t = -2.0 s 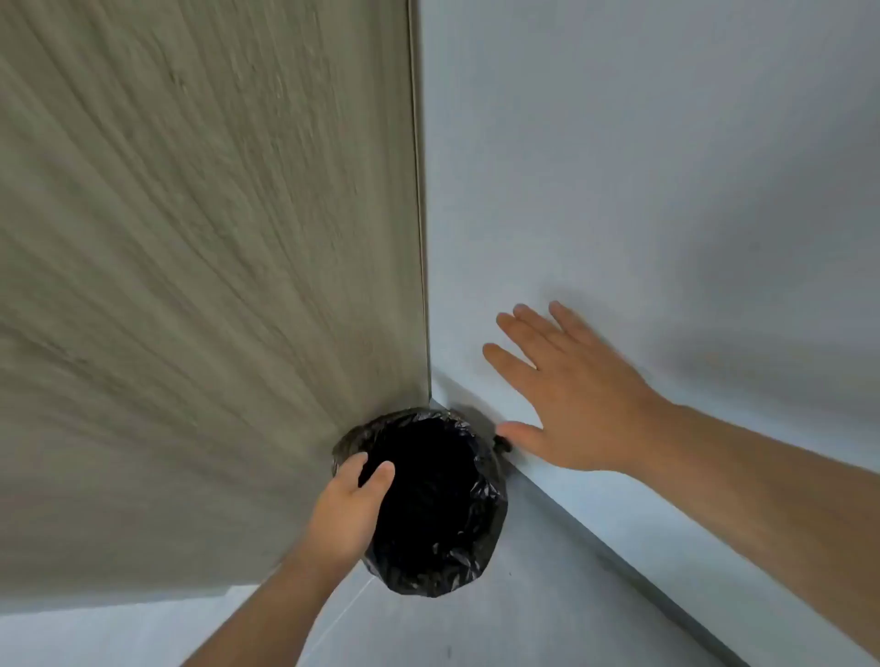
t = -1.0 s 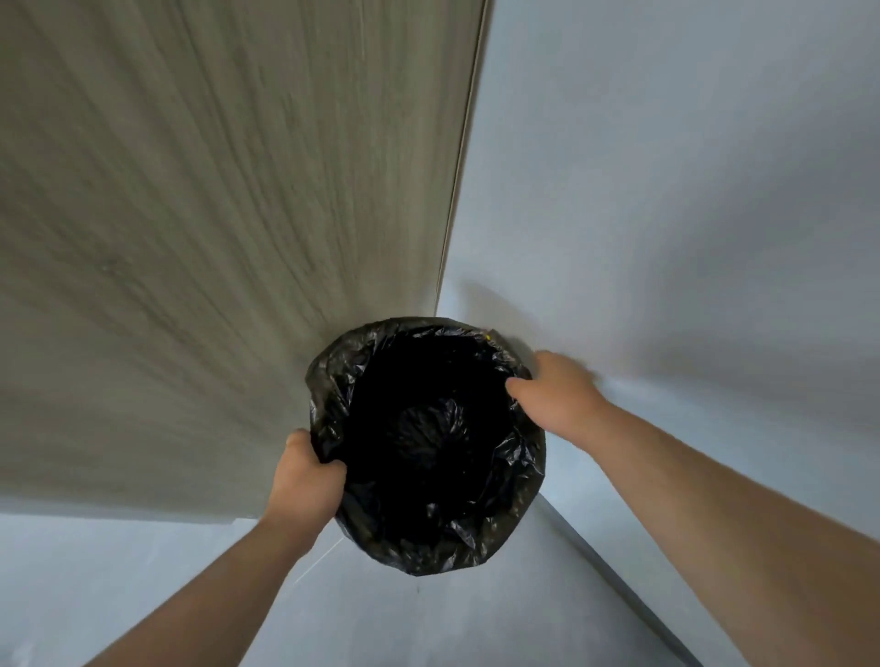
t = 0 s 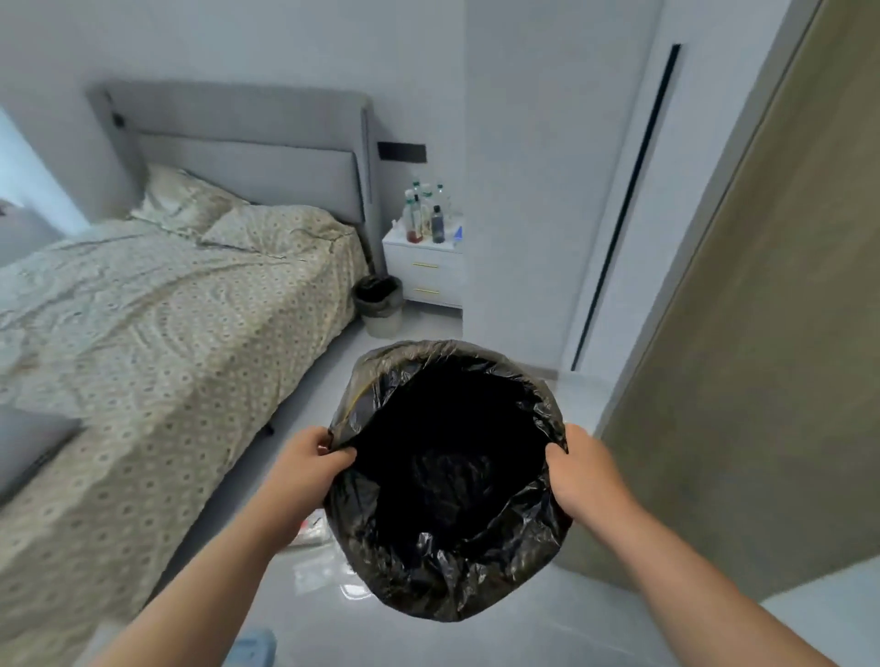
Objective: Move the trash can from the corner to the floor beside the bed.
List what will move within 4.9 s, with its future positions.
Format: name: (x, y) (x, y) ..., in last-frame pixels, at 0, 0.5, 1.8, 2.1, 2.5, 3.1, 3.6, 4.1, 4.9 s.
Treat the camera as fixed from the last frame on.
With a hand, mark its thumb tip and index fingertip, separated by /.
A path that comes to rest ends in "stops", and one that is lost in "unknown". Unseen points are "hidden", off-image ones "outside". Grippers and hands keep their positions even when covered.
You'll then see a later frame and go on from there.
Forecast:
trash can with black liner: (448, 479) (266, 391) (215, 300) (259, 333) (324, 393) (398, 441) (442, 513) stops
left hand: (354, 454)/(348, 460) (157, 388)/(149, 395) (164, 282)/(162, 287) (218, 317)/(217, 320) (289, 378)/(287, 381) (368, 417)/(365, 418) (417, 475)/(417, 475) (420, 476)/(421, 476) (311, 449)/(312, 456)
right hand: (558, 442)/(552, 458) (348, 337)/(348, 343) (265, 281)/(260, 280) (304, 321)/(299, 320) (361, 387)/(355, 389) (432, 447)/(426, 453) (476, 528)/(468, 531) (479, 530)/(471, 537) (367, 454)/(370, 449)

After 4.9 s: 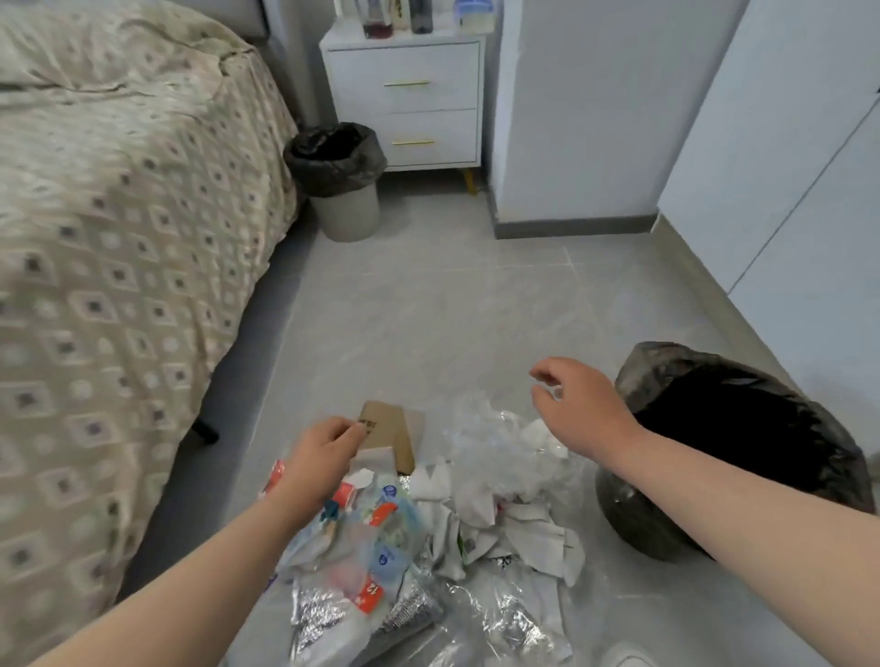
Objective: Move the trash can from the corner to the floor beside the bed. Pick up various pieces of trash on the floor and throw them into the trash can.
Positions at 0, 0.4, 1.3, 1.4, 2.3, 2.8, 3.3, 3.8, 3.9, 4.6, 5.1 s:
small blue and clear wrapper: (327, 516) (308, 512) (305, 440) (307, 419) (759, 405) (702, 467) hidden hidden hidden hidden hidden
white bag with green print: (509, 536) (509, 536) (438, 525) (438, 504) outside (869, 359) (696, 470) (690, 454) stops
left hand: (362, 427)/(369, 442) (324, 529)/(307, 533) (300, 476)/(295, 503) (302, 456)/(306, 481) (757, 437)/(736, 455) (713, 489)/(637, 390) (705, 500)/(632, 389) (647, 469)/(603, 385) (570, 449)/(539, 406) (398, 557)/(340, 511) (351, 539)/(349, 561)
right hand: (536, 385)/(529, 373) (460, 539)/(412, 506) (416, 493)/(414, 465) (435, 465)/(433, 444) outside outside (734, 463)/(730, 432) (699, 410)/(684, 398) (669, 400)/(655, 391) (485, 499)/(492, 460) (507, 501)/(486, 477)

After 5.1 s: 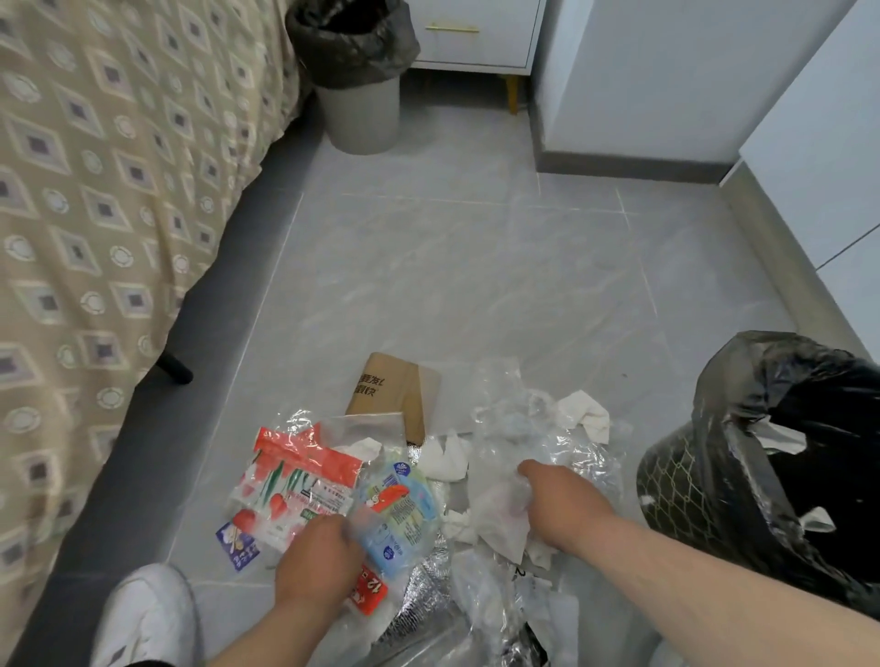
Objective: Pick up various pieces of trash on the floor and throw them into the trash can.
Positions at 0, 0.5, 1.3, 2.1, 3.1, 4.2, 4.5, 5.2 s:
red tulip-print package: (298, 485) (291, 481) (309, 438) (813, 397) (809, 457) stops
crinkled clear plastic wrapper: (543, 443) (524, 428) (524, 413) outside (801, 437) (804, 455) stops
left hand: (350, 524)/(346, 549) (325, 501)/(296, 521) (312, 479)/(307, 469) (871, 473)/(879, 449) (856, 543)/(769, 420) (377, 576)/(373, 584) (373, 528)/(327, 506) (370, 548)/(311, 522)
right hand: (548, 500)/(518, 465) (549, 477)/(524, 460) (573, 428)/(545, 419) outside (774, 488)/(753, 474) (592, 461)/(567, 445) (539, 488)/(528, 466) (522, 518)/(524, 496)

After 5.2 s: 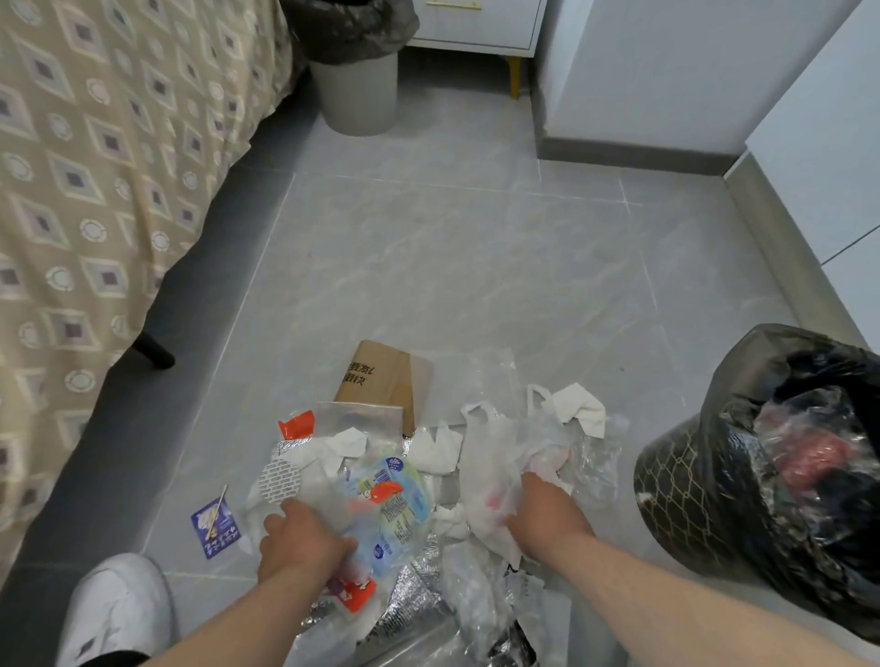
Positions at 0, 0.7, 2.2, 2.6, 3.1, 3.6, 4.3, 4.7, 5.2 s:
frosted plastic pouch: (334, 520) (350, 532) outside (815, 492) (815, 492) hidden hidden hidden hidden
white plastic carrier bag: (502, 468) (497, 467) outside outside outside (802, 479) (833, 491) stops
left hand: (355, 542)/(294, 513) (326, 522)/(323, 514) outside outside/(831, 430) (857, 547)/(771, 393) (853, 548)/(767, 394) (380, 530)/(367, 559) (350, 512)/(339, 509) (361, 537)/(364, 514)
right hand: (512, 514)/(516, 490) (519, 498)/(516, 505) outside outside outside (764, 522)/(752, 453) (770, 469)/(753, 431) (602, 500)/(593, 488) (522, 536)/(515, 478)

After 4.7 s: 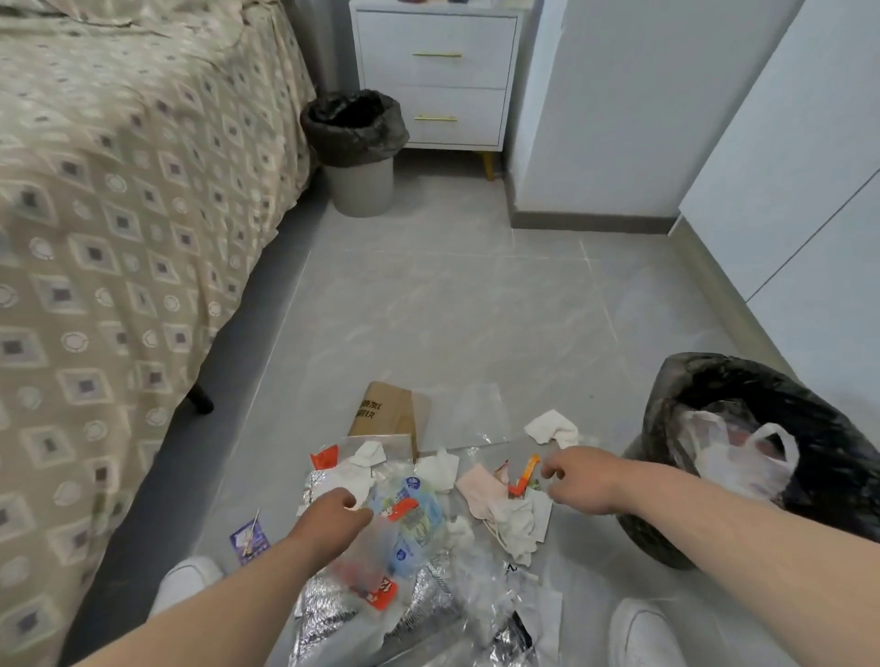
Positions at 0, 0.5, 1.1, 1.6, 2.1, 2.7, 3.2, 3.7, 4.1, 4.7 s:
translucent zip bag: (344, 488) (344, 488) (372, 487) (535, 409) (773, 440) (713, 445) stops
pink face mask with white tissue: (500, 506) (495, 497) (516, 477) (734, 350) outside outside (735, 455) (724, 459) stops
clear bag with paper receipt: (569, 498) (569, 498) (569, 498) (569, 498) (569, 498) (569, 498) (569, 498) (569, 498) (569, 498) (548, 519)
left hand: (369, 508)/(360, 509) (376, 542)/(378, 524) (365, 498)/(365, 472) (524, 389)/(541, 374) (768, 428)/(784, 420) (750, 485)/(698, 399) (745, 505)/(690, 397) (439, 411)/(425, 402) (411, 529)/(363, 468) (384, 510)/(385, 504)
right hand: (561, 483)/(558, 479) (511, 537)/(505, 491) (534, 478)/(533, 482) (740, 359)/(744, 359) outside outside/(865, 395) (688, 488)/(697, 436) (599, 359)/(604, 369) (532, 477)/(532, 463) (557, 525)/(539, 504)

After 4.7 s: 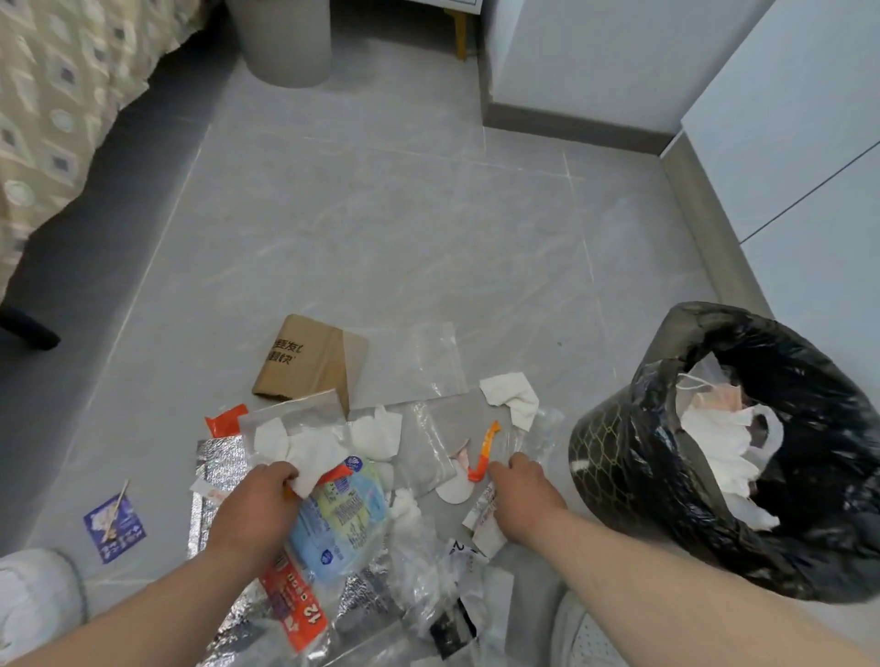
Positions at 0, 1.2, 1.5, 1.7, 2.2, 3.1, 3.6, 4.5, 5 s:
white tissue with orange wrapper: (316, 461) (760, 343) (815, 449) (792, 473) hidden hidden hidden hidden hidden
clear bag with paper receipt: (502, 495) outside outside (826, 412) (732, 439) (745, 442) stops
blue printed package with clear plastic: (338, 516) (338, 516) (338, 516) (338, 516) (338, 516) (338, 516) (339, 519) (320, 459) (744, 368)
white round pad with orange strip: (467, 469) (467, 469) hidden hidden hidden (453, 505) (450, 516) (495, 447) outside
left hand: (297, 486)/(300, 475) (776, 370)/(758, 396) (817, 441)/(795, 458) (767, 503)/(713, 388) (759, 503)/(725, 383) (324, 513)/(313, 442) (309, 503)/(309, 471) (292, 463)/(265, 412) (657, 366)/(638, 296)
right hand: (510, 498)/(491, 470) outside outside outside (695, 490)/(693, 428) (453, 516)/(470, 476) (442, 501)/(465, 475) (480, 449)/(489, 424) outside

